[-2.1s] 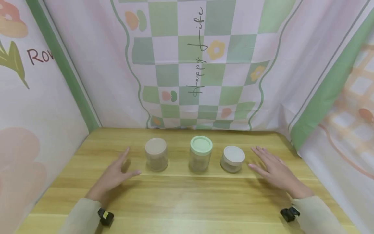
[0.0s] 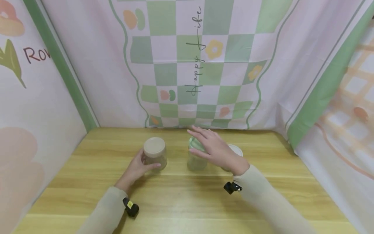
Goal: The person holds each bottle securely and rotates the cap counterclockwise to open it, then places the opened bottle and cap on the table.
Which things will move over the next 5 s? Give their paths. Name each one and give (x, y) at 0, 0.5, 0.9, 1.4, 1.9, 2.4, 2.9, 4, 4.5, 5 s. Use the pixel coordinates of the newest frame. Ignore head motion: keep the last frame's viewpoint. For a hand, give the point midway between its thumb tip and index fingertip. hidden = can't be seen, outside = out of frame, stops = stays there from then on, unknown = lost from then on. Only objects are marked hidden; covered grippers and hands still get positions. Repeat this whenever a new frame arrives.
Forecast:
right hand: (196, 141) (174, 142) (162, 145) (158, 145) stops

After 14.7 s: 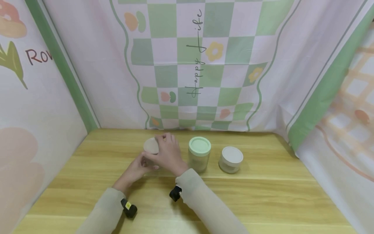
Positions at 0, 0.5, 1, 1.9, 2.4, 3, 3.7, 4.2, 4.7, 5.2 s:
beige jar lid: (153, 146) (153, 146) (152, 146) (153, 146) (152, 146) (152, 145) (150, 149) (154, 153) (156, 162) (155, 173)
right hand: (156, 145) (157, 145) (157, 144) (156, 144) (156, 144) (156, 143) (154, 144) (157, 150) (159, 160) (159, 170)

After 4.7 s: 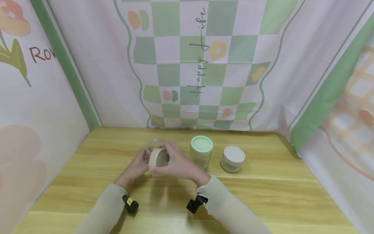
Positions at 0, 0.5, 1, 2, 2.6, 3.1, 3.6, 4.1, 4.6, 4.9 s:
beige jar lid: (158, 161) (158, 172) (158, 185) (152, 194) (147, 194) (149, 192) (144, 191) stops
left hand: (162, 154) (162, 154) (162, 154) (163, 154) (163, 155) (163, 154) (163, 153) (163, 148) (172, 143) (187, 145)
right hand: (161, 159) (161, 168) (161, 181) (162, 191) (159, 191) (159, 190) (165, 182) (174, 169) (188, 153) (199, 148)

